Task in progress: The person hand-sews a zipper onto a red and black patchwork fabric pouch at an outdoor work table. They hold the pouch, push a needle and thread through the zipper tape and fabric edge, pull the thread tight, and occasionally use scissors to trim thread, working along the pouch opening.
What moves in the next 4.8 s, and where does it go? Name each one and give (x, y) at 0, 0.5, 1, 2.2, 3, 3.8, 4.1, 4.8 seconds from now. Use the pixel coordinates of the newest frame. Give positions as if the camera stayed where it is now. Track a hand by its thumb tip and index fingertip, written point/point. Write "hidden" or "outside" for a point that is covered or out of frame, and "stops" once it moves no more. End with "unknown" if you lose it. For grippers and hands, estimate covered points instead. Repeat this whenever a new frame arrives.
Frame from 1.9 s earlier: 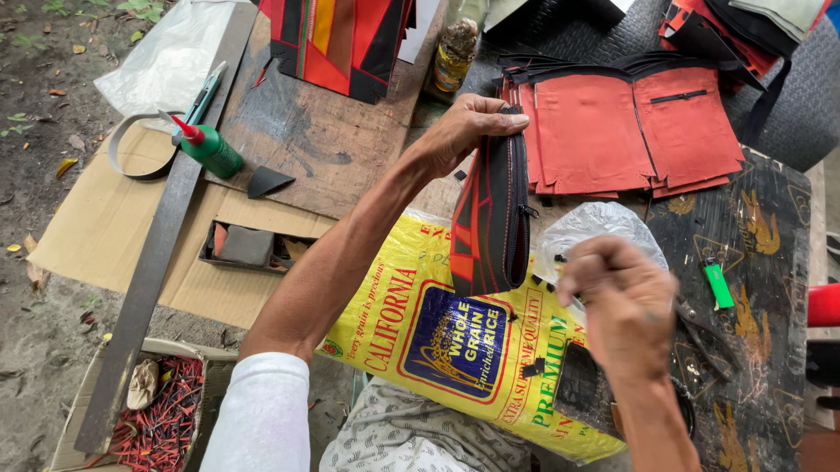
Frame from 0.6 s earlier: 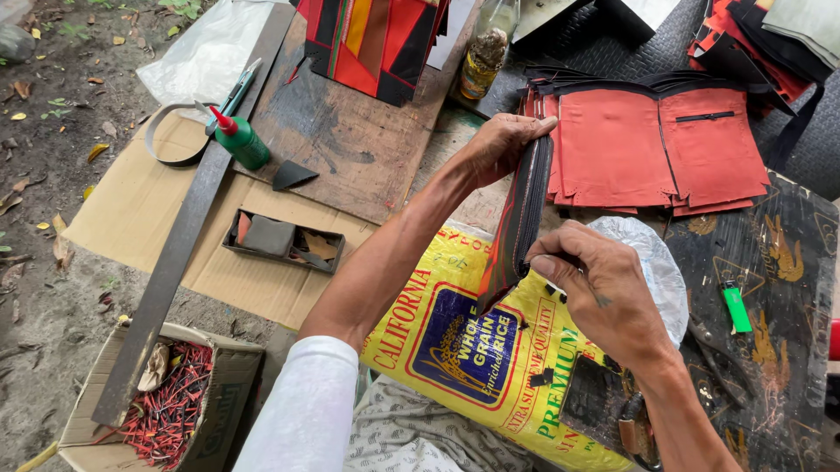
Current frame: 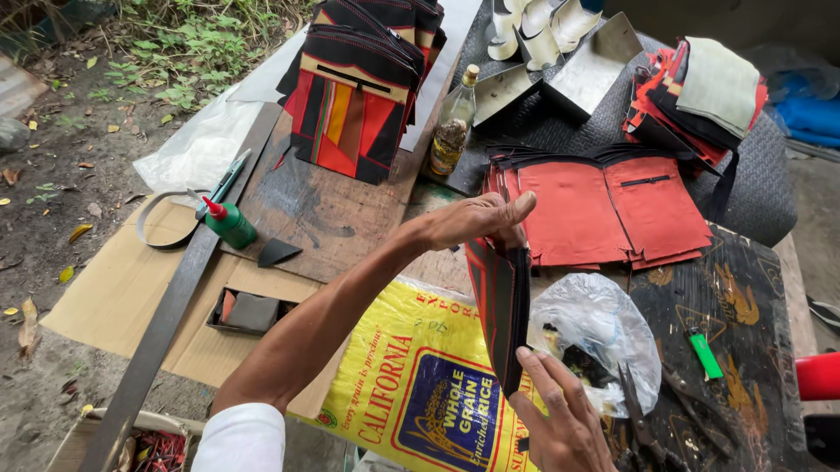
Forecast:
red and black patchwork pouch: (500, 304) (493, 304) (503, 277) (506, 265) (492, 266) (493, 352) (490, 355) (494, 389)
left hand: (524, 202)/(516, 251) (522, 243)/(476, 253) (526, 206)/(514, 215) (527, 170)/(526, 186) (508, 177)/(506, 193) (517, 337)/(512, 303) (517, 333)/(505, 315) (515, 324)/(504, 324)
right hand: (536, 408)/(518, 390) (510, 403)/(504, 393) (535, 336)/(540, 331) (538, 302)/(544, 303) (514, 330)/(525, 282) (552, 338)/(559, 335) (541, 339)/(545, 331) (549, 314)/(548, 302)

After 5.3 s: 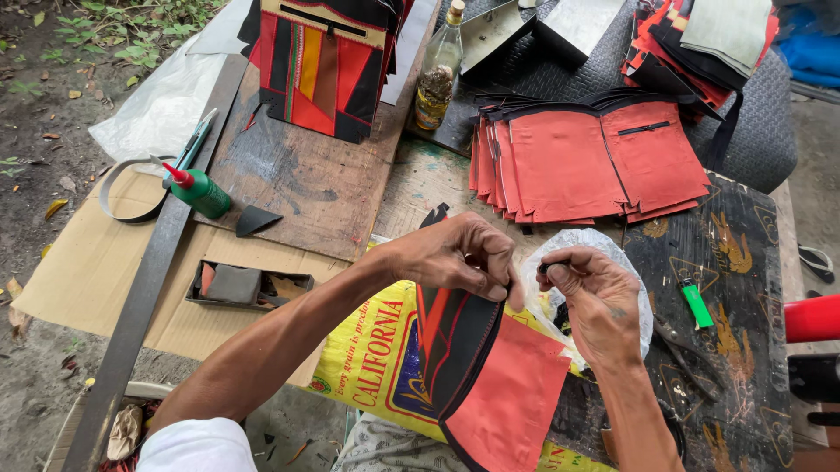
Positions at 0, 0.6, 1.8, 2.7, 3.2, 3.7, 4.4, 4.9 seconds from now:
red and black patchwork pouch: (480, 357) (460, 349) (458, 348) (476, 352) (476, 350) (472, 358) (454, 302) (486, 316)
small black zipper slider: (543, 270) hidden hidden (525, 275) (522, 275) (519, 271) (440, 164) (494, 210)
left hand: (503, 301)/(487, 292) (496, 280)/(499, 249) (491, 280)/(485, 269) (510, 283)/(497, 291) (515, 283)/(522, 277) (507, 276)/(509, 278) (424, 166)/(428, 169) (480, 212)/(486, 214)
right hand: (554, 272)/(552, 260) (490, 335)/(486, 323) (488, 327)/(486, 315) (539, 273)/(531, 262) (532, 275)/(527, 267) (522, 286)/(523, 259) (537, 448)/(537, 426) (532, 251)/(541, 231)

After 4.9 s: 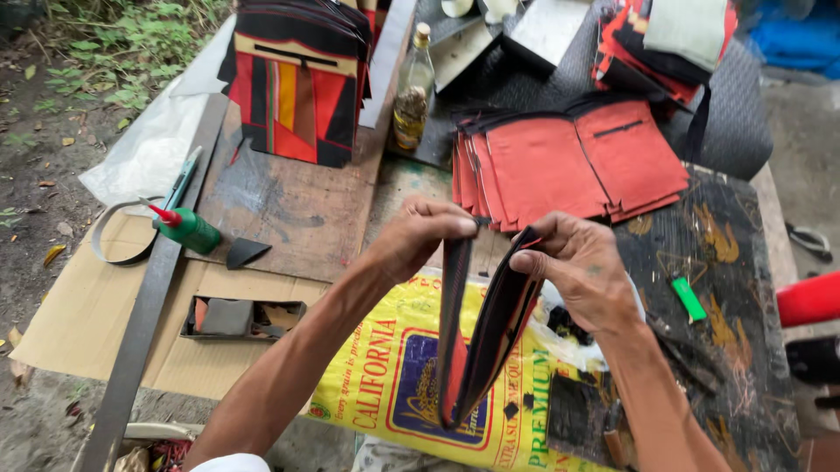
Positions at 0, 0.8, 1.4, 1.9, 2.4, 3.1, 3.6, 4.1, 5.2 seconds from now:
red and black patchwork pouch: (480, 328) (482, 350) (478, 350) (476, 353) (479, 353) (488, 353) (486, 360) (494, 350) (495, 308)
small black zipper slider: (479, 222) (484, 242) (512, 271) (511, 277) (516, 282) (521, 279) (521, 282) (539, 274) (525, 282)
left hand: (465, 225)/(472, 226) (479, 253)/(479, 259) (503, 282)/(499, 282) (500, 289)/(504, 287) (505, 293)/(509, 283) (516, 279)/(514, 282) (511, 280)/(503, 288) (526, 262)/(516, 271) (512, 206)/(512, 217)
right hand: (518, 259)/(525, 239) (523, 267)/(520, 243) (532, 296)/(547, 260) (525, 298)/(541, 259) (528, 296)/(531, 270) (532, 279)/(537, 269) (534, 288)/(538, 276) (562, 280)/(584, 253) (538, 276)/(541, 274)

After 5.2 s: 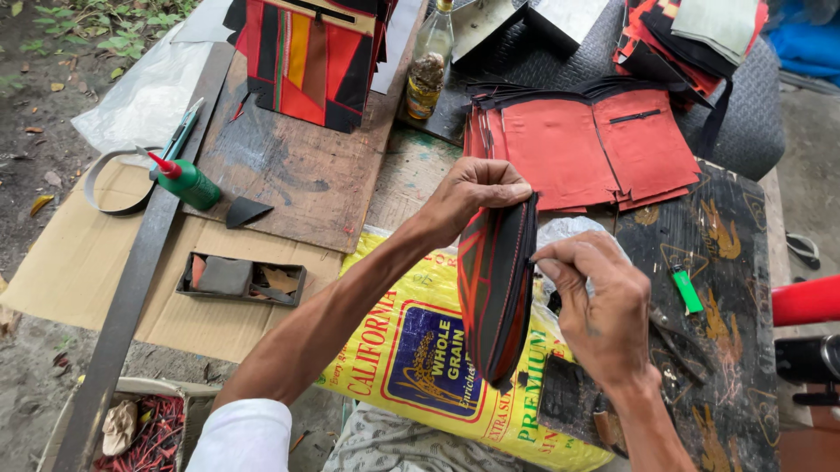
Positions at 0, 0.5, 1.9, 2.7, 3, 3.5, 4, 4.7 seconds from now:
red and black patchwork pouch: (497, 286) (478, 241) (449, 257) (455, 270) (460, 269) (475, 291) (476, 310) (462, 309)
small black zipper slider: (532, 261) (497, 288) hidden hidden hidden hidden hidden hidden
left hand: (523, 185)/(521, 196) (494, 143)/(489, 156) (497, 214)/(510, 224) (514, 242)/(519, 234) (520, 237)/(526, 235) (532, 255)/(525, 253) (515, 268)/(507, 267) (509, 255)/(511, 252)
right hand: (546, 256)/(548, 255) (511, 281)/(508, 278) (506, 260)/(519, 214) (527, 238)/(531, 217) (571, 214)/(570, 204) (542, 265)/(545, 240) (541, 277)/(532, 266) (526, 270)/(522, 255)

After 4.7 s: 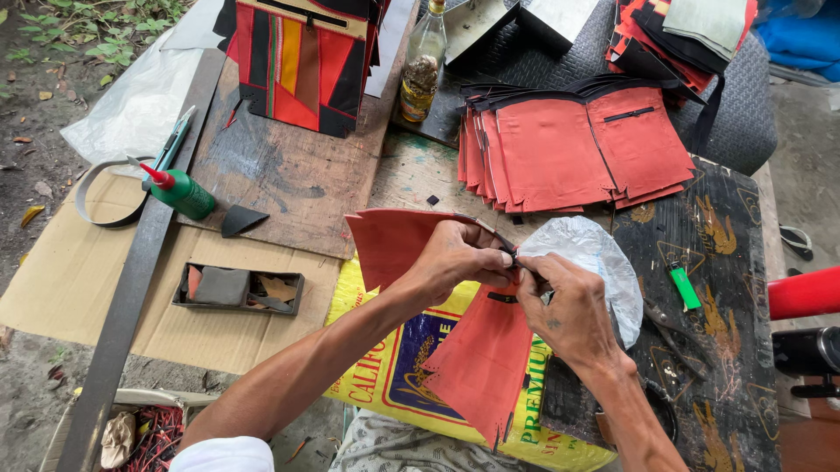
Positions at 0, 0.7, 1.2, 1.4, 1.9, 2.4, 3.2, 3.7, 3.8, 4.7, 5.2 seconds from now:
red and black patchwork pouch: (462, 312) (470, 310) (442, 294) (436, 270) (437, 265) (450, 269) (497, 284) (499, 293) (499, 295) (496, 297) (475, 259)
left hand: (508, 257)/(510, 253) (527, 265)/(528, 262) (517, 261)/(515, 255) (518, 247)/(516, 243) (519, 252)/(522, 240) (512, 263)/(530, 270) (503, 261)/(490, 255) (499, 276)/(486, 270) (501, 277)/(487, 272) (501, 282)/(485, 256) (454, 192)/(454, 200)
right hand: (525, 272)/(521, 257) (550, 262)/(536, 250) (545, 252)/(525, 251) (531, 265)/(528, 238) (533, 262)/(530, 239) (538, 258)/(538, 243) (559, 273)/(565, 255) (555, 283)/(560, 268) (557, 284)/(562, 269) (548, 277)/(551, 262) (548, 249)/(558, 224)

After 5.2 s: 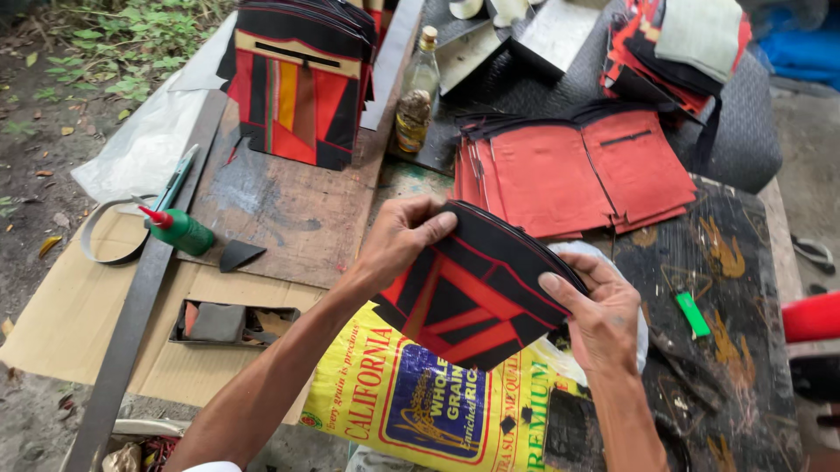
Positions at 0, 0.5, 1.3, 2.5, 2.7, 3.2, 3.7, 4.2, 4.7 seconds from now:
red and black patchwork pouch: (472, 288) (455, 290) (508, 344) (482, 355) (478, 371) (476, 376) (475, 375) (455, 286) (472, 303)
large black scissors: (650, 413) (650, 413) (619, 413) outside (646, 421) (648, 416) (649, 417) (687, 441) (665, 451)
left hand: (450, 221)/(451, 229) (407, 216)/(408, 220) (569, 295)/(545, 276) (564, 321)/(576, 309) (566, 332)/(580, 320) (567, 339)/(580, 326) (565, 340)/(578, 324) (547, 304)/(553, 298) (540, 364)/(535, 353)
right hand: (546, 278)/(556, 251) (533, 270)/(532, 264) (607, 451)/(635, 432) outside (640, 456)/(676, 440) (656, 438)/(683, 438) (657, 438)/(686, 441) (658, 440)/(680, 438) outside/(702, 462)

